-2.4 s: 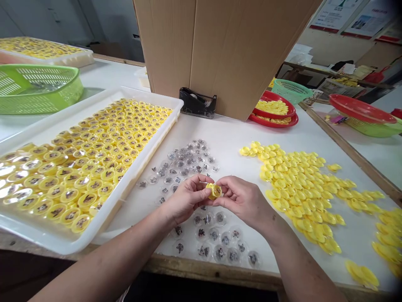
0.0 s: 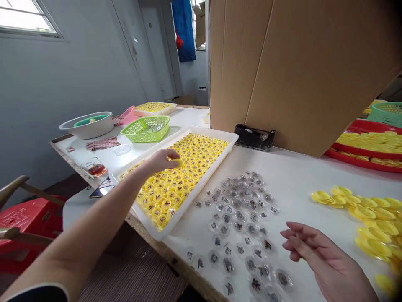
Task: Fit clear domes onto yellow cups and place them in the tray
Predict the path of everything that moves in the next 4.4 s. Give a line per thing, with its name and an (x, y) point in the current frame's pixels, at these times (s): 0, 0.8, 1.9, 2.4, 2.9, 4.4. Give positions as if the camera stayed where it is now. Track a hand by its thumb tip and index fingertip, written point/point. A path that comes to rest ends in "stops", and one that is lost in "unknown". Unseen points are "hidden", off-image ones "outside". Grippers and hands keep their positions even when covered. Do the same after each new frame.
yellow plastic cup: hidden hidden (256, 213) (259, 214) (255, 210) (278, 234)
clear dome with dark print: hidden hidden hidden (275, 210) (276, 210) (288, 235)
left hand: (182, 167)/(181, 161) (174, 164)/(172, 162) (252, 207)/(261, 208) (255, 210)/(258, 206) (251, 204)/(253, 201) (274, 232)/(279, 229)
right hand: (292, 239)/(289, 226) (341, 217)/(333, 213) (314, 218)/(308, 216) (289, 211)/(286, 213) (284, 210)/(281, 207) (288, 241)/(287, 222)

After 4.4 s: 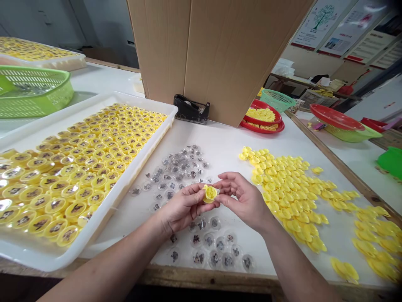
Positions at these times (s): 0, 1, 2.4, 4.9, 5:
yellow plastic cup: (210, 194) (213, 202) (207, 197) hidden hidden
clear dome with dark print: (217, 191) (217, 201) hidden hidden hidden
left hand: (207, 193)/(211, 189) (214, 202)/(212, 194) (219, 204)/(215, 192) unknown
right hand: (217, 196)/(216, 181) (221, 207)/(211, 193) (219, 203)/(208, 196) (254, 163)/(248, 161) (255, 158)/(247, 153)

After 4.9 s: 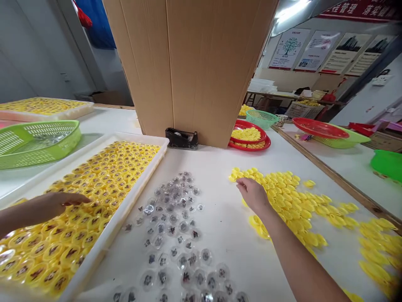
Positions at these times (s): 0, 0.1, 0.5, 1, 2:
yellow plastic cup: hidden hidden (229, 183) (194, 213) (189, 217)
right hand: (239, 186)/(234, 184) (241, 181)/(234, 176) (233, 184)/(231, 182) (197, 215)/(197, 208) (199, 216)/(193, 209)

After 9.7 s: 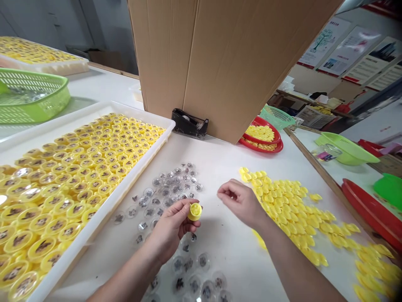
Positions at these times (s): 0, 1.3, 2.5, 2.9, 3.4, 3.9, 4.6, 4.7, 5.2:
yellow plastic cup: (195, 211) (199, 218) (181, 204) (188, 207) (195, 216) (199, 224) (203, 228) stops
clear dome with dark print: hidden hidden hidden (203, 204) (211, 217) (203, 223) (207, 229) stops
left hand: (193, 204)/(197, 203) (198, 210)/(201, 209) (178, 198)/(181, 192) (183, 201)/(189, 197) (193, 212)/(196, 206) (201, 224)/(201, 215) (205, 230)/(205, 216) stops
right hand: (222, 194)/(221, 197) (237, 176)/(240, 169) (198, 192)/(195, 183) (203, 203)/(199, 201) (215, 209)/(211, 205) (206, 219)/(202, 219) (210, 232)/(201, 222) (209, 234)/(201, 222) (209, 236)/(201, 225)

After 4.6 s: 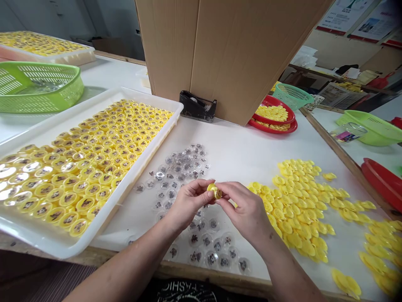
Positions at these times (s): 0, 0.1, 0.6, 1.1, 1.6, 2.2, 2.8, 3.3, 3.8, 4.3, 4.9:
yellow plastic cup: (214, 192) (213, 192) (213, 192) (215, 192) (216, 193) (215, 193) (157, 160) hidden hidden hidden hidden
yellow plastic cup: hidden hidden hidden hidden hidden hidden hidden (233, 195) (236, 193) (203, 188) (193, 181)
left hand: (216, 193)/(215, 184) (216, 193)/(216, 184) (216, 193)/(216, 185) (217, 196)/(216, 184) (221, 202)/(223, 185) (217, 199)/(215, 190) (158, 165)/(160, 157) (126, 173)/(132, 169) (156, 167)/(160, 161) (205, 183)/(207, 181) (195, 176)/(197, 172)
right hand: (220, 196)/(212, 187) (220, 197)/(212, 187) (219, 198)/(212, 188) (220, 199)/(217, 188) (223, 199)/(219, 193) (218, 200)/(217, 193) (232, 197)/(233, 183) (239, 197)/(240, 185) (238, 194)/(238, 193) (211, 188)/(209, 181) (218, 186)/(215, 189)

